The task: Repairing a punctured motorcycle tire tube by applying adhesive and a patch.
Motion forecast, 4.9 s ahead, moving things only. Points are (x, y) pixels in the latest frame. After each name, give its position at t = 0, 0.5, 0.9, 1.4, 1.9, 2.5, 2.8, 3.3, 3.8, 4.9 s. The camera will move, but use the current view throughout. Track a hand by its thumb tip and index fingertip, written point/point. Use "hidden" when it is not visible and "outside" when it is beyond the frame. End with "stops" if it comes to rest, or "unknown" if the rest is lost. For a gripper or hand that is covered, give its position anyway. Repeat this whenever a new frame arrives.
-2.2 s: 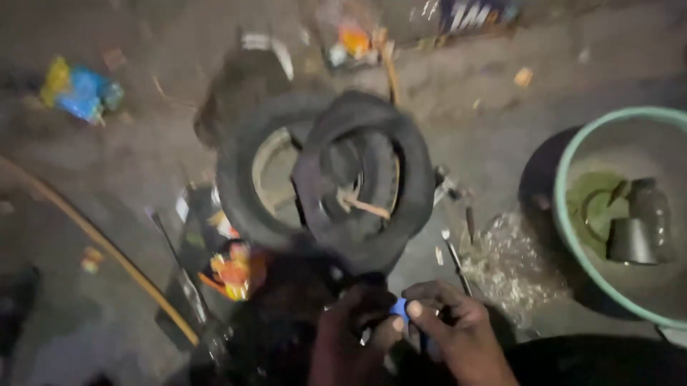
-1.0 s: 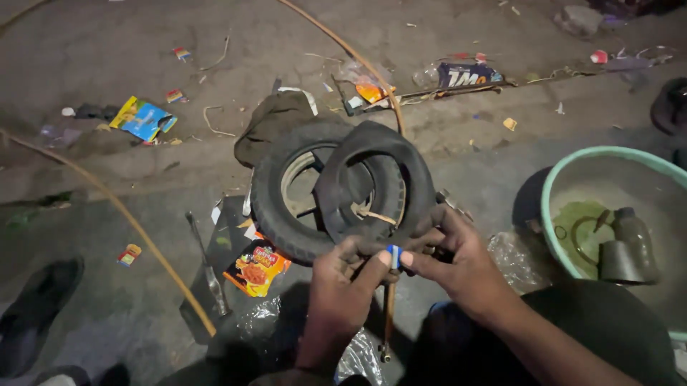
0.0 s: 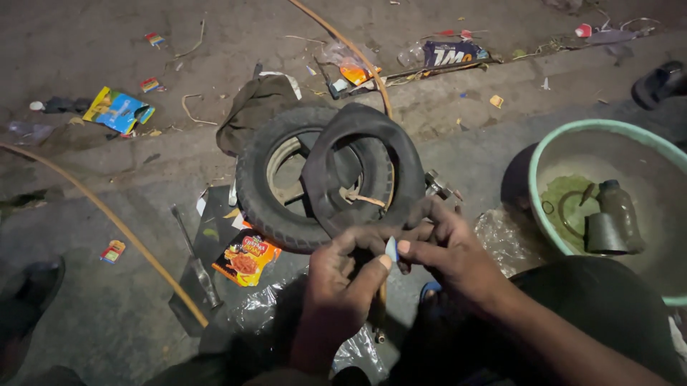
black rubber inner tube: (363, 172) (363, 172) (363, 172) (363, 172) (364, 184) (383, 198) (408, 236) (453, 314) (467, 342) (376, 276)
small round tire patch: (392, 250) (376, 246) (368, 242) (387, 222) (436, 180) (457, 177) (465, 184) (465, 194) hidden (419, 289)
left hand: (384, 261)/(388, 247) (371, 251)/(372, 244) (359, 249)/(363, 235) (350, 224)/(354, 221) (340, 216)/(322, 230) (383, 196)/(365, 175) (408, 247)/(391, 200) outside/(471, 344) outside/(478, 381) (414, 324)/(404, 285)
right hand: (402, 245)/(405, 225) (395, 261)/(408, 229) (416, 236)/(432, 211) (401, 232)/(404, 218) (441, 189)/(446, 176) (459, 186)/(464, 171) (479, 194)/(477, 183) (475, 198)/(479, 189) (398, 225)/(402, 199) (439, 299)/(432, 267)

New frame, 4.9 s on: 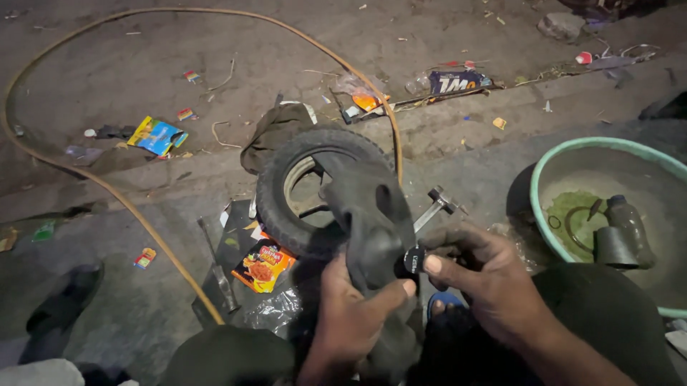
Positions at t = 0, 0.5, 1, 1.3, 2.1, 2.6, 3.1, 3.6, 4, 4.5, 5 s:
black rubber inner tube: (376, 241) (391, 243) (393, 244) (392, 244) (396, 248) (393, 241) (392, 237) (386, 234) (400, 236) stops
small round tire patch: (415, 261) (407, 268) (424, 251) (409, 271) (407, 273) (399, 267) (407, 271) (401, 267) (413, 269) stops
left hand: (409, 283)/(400, 252) (425, 291)/(421, 262) (426, 290)/(428, 260) (426, 292)/(424, 261) (427, 297)/(421, 262) (423, 294)/(419, 258) (428, 302)/(432, 258) (425, 297)/(414, 261) (431, 298)/(436, 252) (430, 296)/(422, 260) (429, 301)/(427, 260)
right hand: (432, 267)/(427, 242) (422, 268)/(420, 261) (438, 249)/(434, 249) (425, 268)/(422, 260) (419, 271)/(421, 265) (408, 274)/(409, 240) (416, 267)/(417, 239) (404, 281)/(408, 238) (417, 265)/(424, 235) (412, 280)/(422, 234) (413, 273)/(419, 232)

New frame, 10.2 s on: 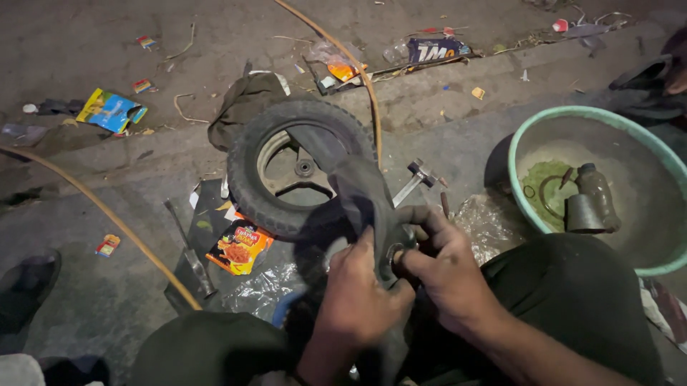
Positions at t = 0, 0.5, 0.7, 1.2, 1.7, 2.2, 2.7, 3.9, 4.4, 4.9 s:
black rubber inner tube: (376, 223) (373, 226) (372, 225) (372, 226) (373, 225) (380, 221) (379, 222) (387, 246) (393, 242) (394, 250)
small round tire patch: (395, 255) (395, 259) (396, 257) (396, 260) (395, 256) (399, 256) (398, 255) (397, 245) (416, 239) (412, 249)
left hand: (408, 280)/(401, 237) (404, 283)/(381, 233) (405, 279)/(396, 237) (404, 280)/(384, 231) (408, 276)/(394, 237) (408, 277)/(383, 228) (403, 281)/(373, 225) (360, 243)/(374, 228) (380, 258)/(400, 226) (385, 263)/(403, 238)
right hand: (398, 257)/(394, 220) (396, 260)/(393, 221) (396, 261)/(391, 220) (396, 264)/(390, 222) (400, 259)/(395, 217) (405, 258)/(409, 222) (401, 260)/(412, 223) (428, 225)/(409, 198) (448, 221)/(418, 198) (441, 229)/(458, 191)

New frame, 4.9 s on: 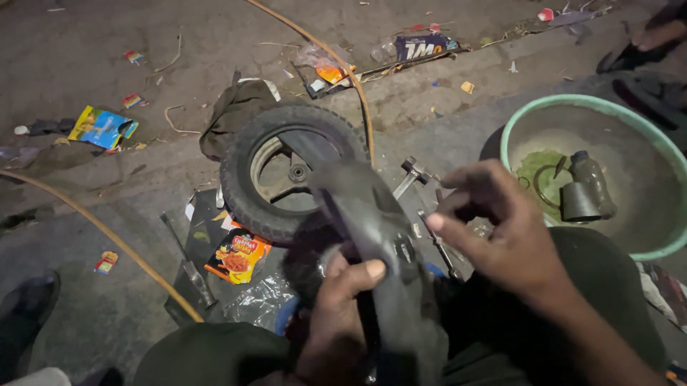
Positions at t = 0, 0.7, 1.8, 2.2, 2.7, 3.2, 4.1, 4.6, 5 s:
black rubber inner tube: (386, 252) (322, 232) (331, 227) (353, 232) (350, 233) (345, 229) (409, 252) (406, 257) (395, 237)
small round tire patch: (405, 250) hidden (384, 238) (383, 233) (384, 235) (386, 233) (444, 212) (402, 265) hidden
left hand: (378, 266)/(395, 239) (376, 253)/(361, 232) (377, 256)/(357, 227) (377, 247)/(360, 219) (377, 247)/(361, 221) (376, 246)/(360, 241) (389, 278)/(375, 223) (384, 272)/(400, 278) (410, 276)/(393, 273)
right hand: (432, 228)/(447, 189) (404, 250)/(419, 223) (400, 257)/(416, 217) (396, 253)/(412, 219) (398, 252)/(412, 213) (397, 247)/(409, 215) (430, 233)/(410, 213) (429, 264)/(417, 221) (386, 252)/(387, 223)

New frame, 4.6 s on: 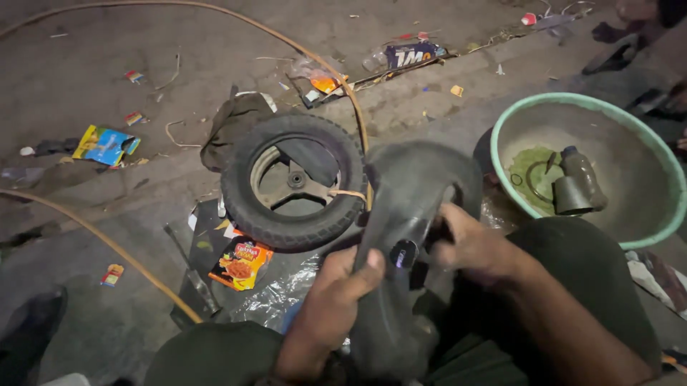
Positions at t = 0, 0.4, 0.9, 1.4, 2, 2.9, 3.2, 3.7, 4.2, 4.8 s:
black rubber inner tube: (406, 247) (394, 227) (400, 228) (310, 181) (311, 190) (311, 183) (303, 191) (311, 185) (305, 226) (340, 281)
small round tire patch: (403, 254) hidden hidden hidden hidden hidden hidden hidden (316, 259) hidden
small dark valve tool: (439, 193) (439, 193) (439, 193) (439, 193) (439, 193) (440, 177) (433, 192) (430, 199) (419, 209) (385, 242)
left hand: (385, 258)/(401, 265) (410, 261)/(394, 261) (389, 232)/(380, 240) (274, 204)/(258, 209) (330, 232)/(316, 225) (332, 229)/(319, 235) (326, 249)/(323, 253) (333, 243)/(320, 229) (271, 195)/(277, 190) (318, 238)/(331, 236)
right hand: (429, 253)/(416, 214) (387, 242)/(387, 216) (380, 217)/(389, 202) (650, 165)/(636, 153) (473, 249)/(475, 248) (441, 205)/(449, 196) (440, 221)/(435, 212) (438, 232)/(440, 219) (498, 142)/(501, 138) (386, 243)/(385, 233)

